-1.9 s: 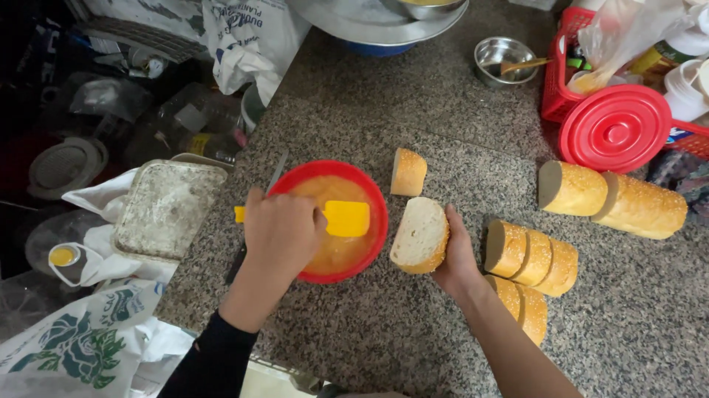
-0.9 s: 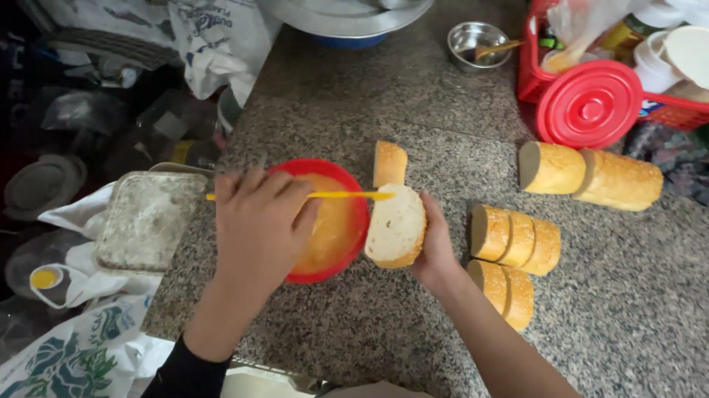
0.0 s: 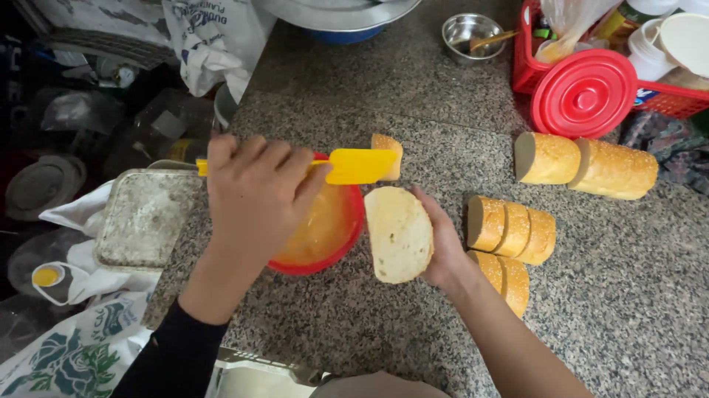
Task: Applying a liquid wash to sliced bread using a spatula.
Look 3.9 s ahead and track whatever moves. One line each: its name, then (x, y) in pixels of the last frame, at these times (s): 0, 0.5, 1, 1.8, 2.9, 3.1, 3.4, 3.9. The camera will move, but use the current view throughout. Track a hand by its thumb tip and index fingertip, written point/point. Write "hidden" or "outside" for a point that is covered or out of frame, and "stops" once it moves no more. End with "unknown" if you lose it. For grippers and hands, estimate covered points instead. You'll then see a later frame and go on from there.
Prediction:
yellow spatula: (332, 166) (348, 190) (328, 188) (331, 205) (333, 214) (369, 224) (384, 203) (384, 193)
sesame-crusted bread slice: (398, 234) (407, 230) (414, 221) (408, 216) (419, 200) (396, 219) (405, 238) (405, 239)
left hand: (329, 173)/(309, 172) (335, 189)/(319, 186) (320, 189)/(306, 186) (307, 201)/(307, 211) (316, 226)/(314, 214) (359, 221)/(343, 207) (382, 204)/(360, 193) (380, 200)/(358, 193)
right hand: (417, 190)/(381, 199) (429, 186)/(391, 192) (434, 179)/(395, 184) (434, 191)/(402, 192) (448, 174)/(410, 176) (410, 180)/(376, 193) (409, 193)/(377, 206) (411, 196)/(383, 202)

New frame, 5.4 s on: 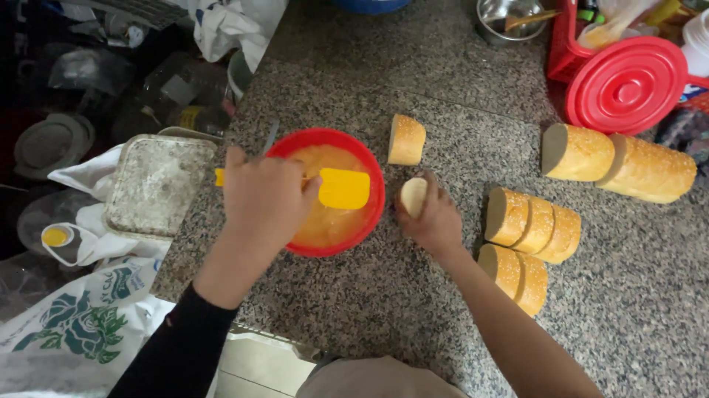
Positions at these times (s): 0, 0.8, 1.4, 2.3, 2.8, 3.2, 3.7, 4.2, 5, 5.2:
yellow spatula: (323, 186) (332, 185) (376, 164) (364, 185) (344, 147) (312, 171) (352, 190) (327, 181) (386, 213) (394, 169)
sesame-crusted bread slice: (415, 198) (418, 198) (414, 209) (438, 206) (438, 206) (433, 208) (426, 211) (422, 201) (423, 204) (416, 230)
left hand: (319, 180)/(295, 186) (321, 179)/(307, 185) (355, 187)/(356, 163) (357, 182)/(343, 174) (344, 147)/(321, 149) (305, 165)/(289, 171) (324, 182)/(324, 191) (314, 180)/(303, 180) (370, 209)/(351, 194) (385, 169)/(358, 165)
right hand: (397, 208)/(432, 169) (452, 170)/(416, 171) (451, 169)/(409, 169) (475, 164)/(429, 160) (471, 164)/(420, 164) (465, 171)/(425, 176) (457, 181)/(423, 181) (457, 178)/(422, 175) (447, 167)/(406, 171) (430, 184)/(392, 188)

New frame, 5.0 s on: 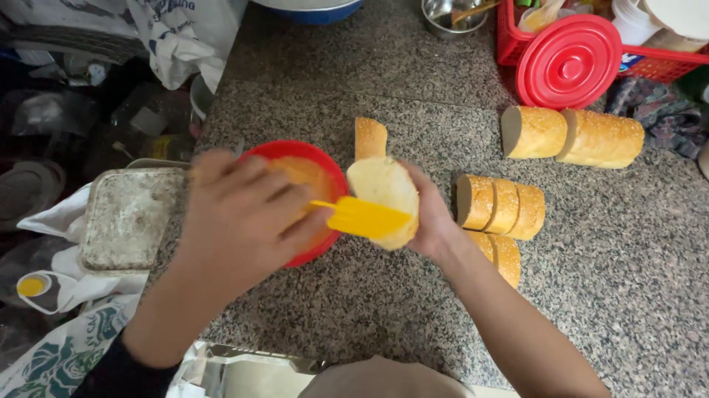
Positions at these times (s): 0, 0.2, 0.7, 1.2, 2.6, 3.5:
yellow spatula: (336, 211) (340, 169) (355, 209) (412, 237) (530, 230) (522, 196)
sesame-crusted bread slice: (385, 200) (383, 226) (397, 232) (478, 235) (552, 276) (552, 272)
left hand: (320, 210)/(299, 199) (331, 171)/(305, 170) (347, 204)/(323, 199) (406, 236)/(382, 229) (533, 231)/(503, 232) (522, 204)/(498, 198)
right hand: (403, 161)/(366, 171) (390, 180)/(356, 189) (408, 179)/(372, 193) (506, 195)/(461, 192) (566, 251)/(555, 243) (607, 203)/(598, 207)

